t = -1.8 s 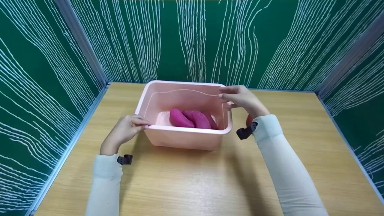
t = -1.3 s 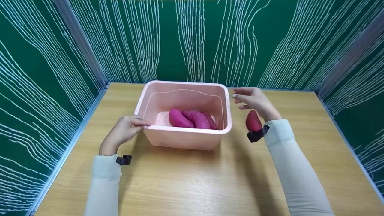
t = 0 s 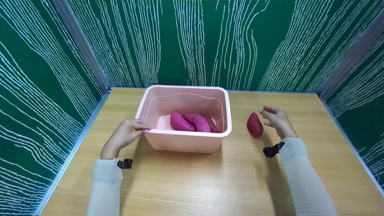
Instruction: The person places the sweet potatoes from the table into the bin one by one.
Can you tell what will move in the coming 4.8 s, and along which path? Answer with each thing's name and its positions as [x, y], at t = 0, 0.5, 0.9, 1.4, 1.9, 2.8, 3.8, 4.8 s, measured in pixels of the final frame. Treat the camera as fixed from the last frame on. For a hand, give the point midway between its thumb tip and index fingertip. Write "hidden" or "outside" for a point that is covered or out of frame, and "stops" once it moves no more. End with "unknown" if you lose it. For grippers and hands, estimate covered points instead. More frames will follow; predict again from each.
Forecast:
right hand: [269, 106] [271, 113] [268, 116] [265, 120] [264, 121] [263, 122] [262, 123] [260, 118]

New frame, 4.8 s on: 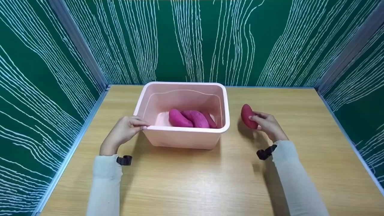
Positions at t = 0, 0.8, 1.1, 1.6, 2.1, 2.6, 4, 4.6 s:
dark red sweet potato: [248, 117] [245, 109] [243, 106] [240, 100] [235, 97] [228, 95] [207, 92] [198, 93]
right hand: [258, 113] [256, 106] [253, 103] [250, 96] [244, 93] [237, 92] [214, 89] [205, 90]

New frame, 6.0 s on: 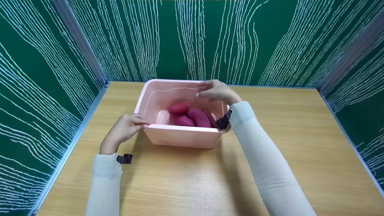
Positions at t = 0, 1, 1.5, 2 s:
right hand: [204, 90] [207, 90] [209, 90] [215, 90]

